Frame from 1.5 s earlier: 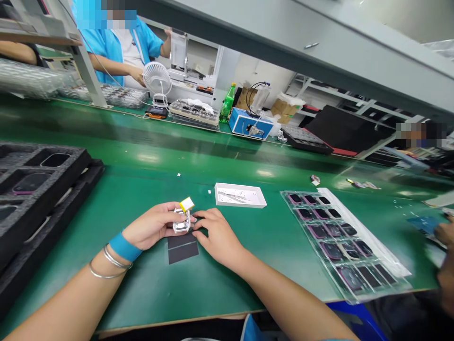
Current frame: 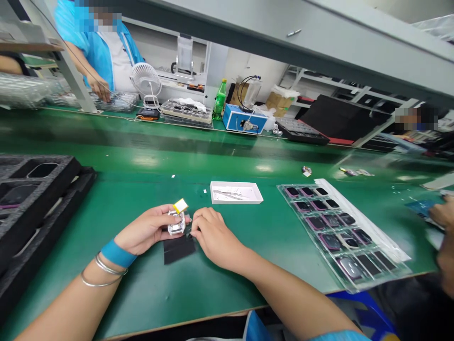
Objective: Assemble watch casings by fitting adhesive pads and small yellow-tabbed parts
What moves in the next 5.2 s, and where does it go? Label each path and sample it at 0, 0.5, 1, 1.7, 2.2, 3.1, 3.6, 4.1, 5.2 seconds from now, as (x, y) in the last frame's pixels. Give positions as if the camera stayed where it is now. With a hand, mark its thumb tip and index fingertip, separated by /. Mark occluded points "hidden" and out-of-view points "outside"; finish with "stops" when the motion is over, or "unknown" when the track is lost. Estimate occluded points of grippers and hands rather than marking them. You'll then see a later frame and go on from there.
white watch casing with yellow-tabbed battery: (176, 223) (181, 227) (181, 228) (181, 229) (181, 229) (184, 225) (185, 219) (185, 215) hidden
left hand: (184, 218)/(185, 212) (190, 221)/(188, 217) (193, 223)/(193, 219) (193, 225)/(193, 220) (193, 222)/(192, 218) (194, 225)/(196, 216) (184, 216)/(191, 207) (187, 218)/(192, 203) unknown
right hand: (194, 231)/(194, 234) (192, 226)/(193, 228) (188, 228)/(191, 226) (188, 230)/(191, 225) (187, 230)/(187, 227) (190, 217)/(191, 218) (192, 222)/(184, 220) (188, 219)/(190, 198) (193, 211)/(194, 202)

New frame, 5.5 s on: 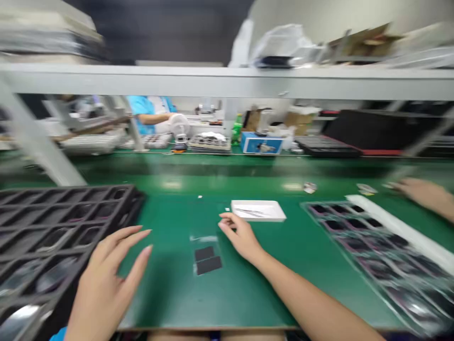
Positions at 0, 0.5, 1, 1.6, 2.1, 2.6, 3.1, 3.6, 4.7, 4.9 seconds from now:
purple watch casing with yellow-tabbed battery: (310, 188) (310, 188) (281, 178) (223, 213) (223, 220) (223, 222) (223, 223) (221, 222) (225, 223) (229, 226)
left hand: (146, 250)/(148, 234) (222, 239)/(221, 219) (223, 238)/(224, 218) (222, 224)/(223, 208) (221, 234)/(222, 212) (219, 237)/(219, 213) (220, 234)/(219, 215) (214, 230)/(215, 212) (219, 231)/(219, 214) (220, 235)/(223, 218)
right hand: (222, 223)/(220, 218) (291, 178)/(292, 174) (284, 183)/(288, 182) (220, 229)/(220, 210) (222, 229)/(222, 228) (221, 230)/(222, 229) (220, 231)/(222, 230) (246, 209)/(244, 212) (227, 225)/(226, 229) (225, 227)/(225, 226)

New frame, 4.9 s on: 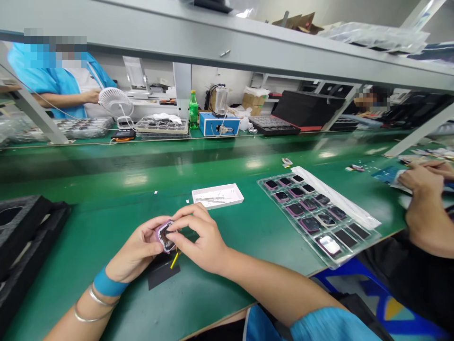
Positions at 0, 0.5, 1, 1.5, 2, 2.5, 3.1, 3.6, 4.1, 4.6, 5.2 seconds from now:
purple watch casing with yellow-tabbed battery: (167, 237) (160, 233) (160, 231) (172, 241) (171, 240) (141, 236) (149, 247) (149, 243) (161, 243) stops
black adhesive pad: hidden hidden hidden hidden hidden (163, 261) (163, 261) (159, 241) (161, 246) (161, 245) hidden
left hand: (164, 246)/(172, 220) (157, 239)/(164, 215) (159, 237)/(165, 215) (172, 242)/(180, 224) (180, 235)/(184, 224) (151, 228)/(155, 224) (156, 241)/(161, 234) (159, 236)/(162, 231) (172, 234)/(171, 233) stops
right hand: (170, 234)/(169, 233) (164, 255)/(167, 213) (177, 225)/(175, 212) (177, 228)/(167, 221) (176, 227)/(167, 218) (169, 250)/(167, 252) (168, 251)/(166, 252) (168, 240)/(169, 243) (167, 242)/(171, 237) (166, 241)/(171, 237) (171, 229)/(179, 229)

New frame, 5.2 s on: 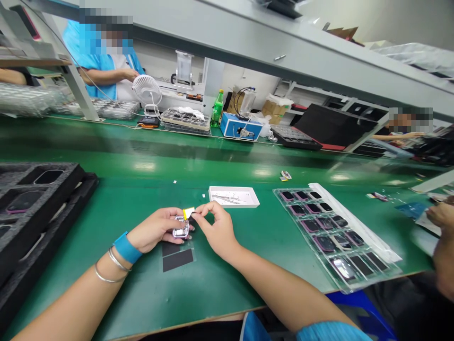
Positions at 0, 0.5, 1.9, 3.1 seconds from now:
purple watch casing with yellow-tabbed battery: (181, 227) (181, 227) (188, 222) (185, 213)
left hand: (190, 224)/(189, 220) (191, 224)/(189, 221) (197, 224)/(196, 212) (190, 209)/(193, 199)
right hand: (193, 217)/(200, 219) (187, 227)/(194, 222) (195, 212)/(196, 211) (192, 217)/(192, 217)

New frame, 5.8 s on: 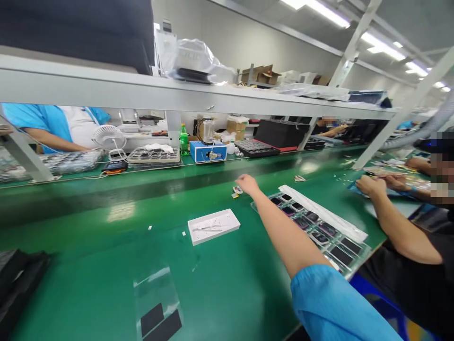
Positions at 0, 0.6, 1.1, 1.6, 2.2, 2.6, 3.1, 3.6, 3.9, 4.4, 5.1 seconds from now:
white watch casing with yellow-tabbed battery: (238, 189) (200, 194) (153, 273) (157, 276) (153, 275) (153, 278) (158, 277) (142, 273) (140, 276) (162, 288) (117, 326)
right hand: (235, 181)/(236, 180) (199, 200)/(201, 188) (168, 271)/(167, 266) (166, 277)/(164, 280) (176, 261)/(176, 263) (182, 256)/(175, 258) (173, 266)/(170, 273) (158, 295)/(162, 269) (172, 260)/(169, 250) (172, 264)/(162, 259) (161, 305)/(156, 311)

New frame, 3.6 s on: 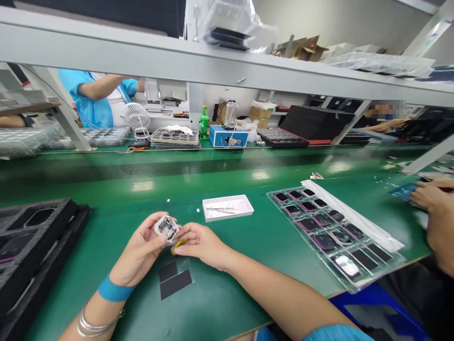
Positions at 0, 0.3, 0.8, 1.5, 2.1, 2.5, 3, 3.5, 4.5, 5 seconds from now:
white watch casing with yellow-tabbed battery: (167, 228) (166, 230) (182, 244) (151, 263) (150, 263) (165, 245) (171, 247) (171, 248) (174, 244) (174, 238)
black adhesive pad: hidden hidden hidden (168, 273) (168, 273) (179, 242) (175, 249) (174, 251) hidden hidden
left hand: (169, 233)/(167, 215) (168, 232)/(170, 215) (187, 242)/(190, 230) (166, 255)/(168, 248) (165, 255)/(167, 247) (176, 237)/(173, 233) (183, 240)/(178, 237) (184, 241)/(179, 239) (186, 241)/(185, 233) (178, 233)/(182, 223)
right hand: (176, 252)/(180, 234) (189, 227)/(187, 219) (189, 230)/(180, 224) (176, 262)/(172, 266) (175, 263)/(176, 267) (183, 240)/(187, 241) (180, 248)/(184, 238) (179, 249)/(182, 242) (183, 232)/(182, 233) (182, 240)/(177, 245)

